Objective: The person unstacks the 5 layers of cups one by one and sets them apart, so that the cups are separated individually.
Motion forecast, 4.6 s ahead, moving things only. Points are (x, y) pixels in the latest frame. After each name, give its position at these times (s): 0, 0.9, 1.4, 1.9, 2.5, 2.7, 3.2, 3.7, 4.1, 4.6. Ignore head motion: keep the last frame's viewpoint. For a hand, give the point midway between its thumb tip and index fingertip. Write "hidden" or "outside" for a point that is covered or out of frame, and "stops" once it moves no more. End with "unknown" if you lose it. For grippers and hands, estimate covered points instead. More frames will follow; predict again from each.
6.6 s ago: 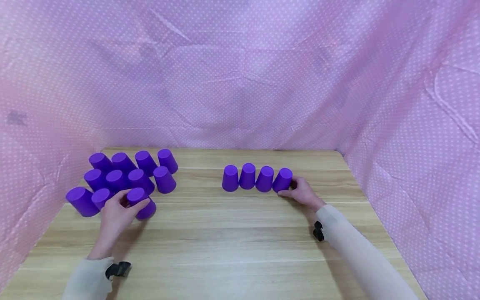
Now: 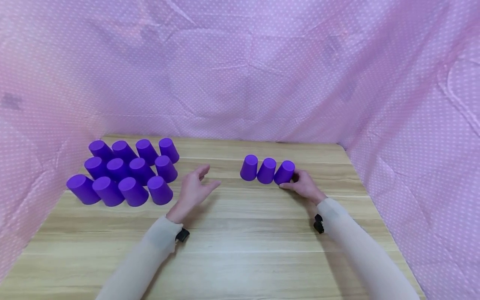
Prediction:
purple plastic cup: (249, 167) (249, 167) (249, 167) (236, 161) (200, 150) (196, 149) stops
left hand: (212, 174) (246, 169) (249, 166) (234, 158) (196, 147) (193, 147) (191, 146) (191, 150) (214, 156) (258, 165)

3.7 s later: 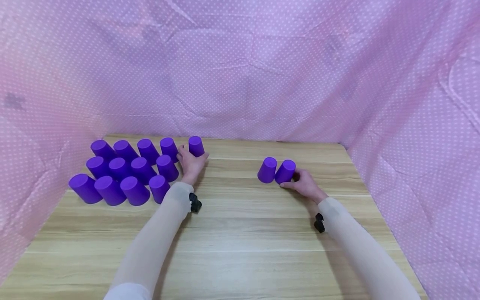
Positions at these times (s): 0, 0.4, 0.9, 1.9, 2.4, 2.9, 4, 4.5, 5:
purple plastic cup: (267, 170) (267, 170) (267, 170) (244, 167) (219, 164) (199, 165) (194, 165) stops
left hand: (192, 149) (215, 156) (259, 164) (246, 164) (219, 161) (196, 163) (190, 163) stops

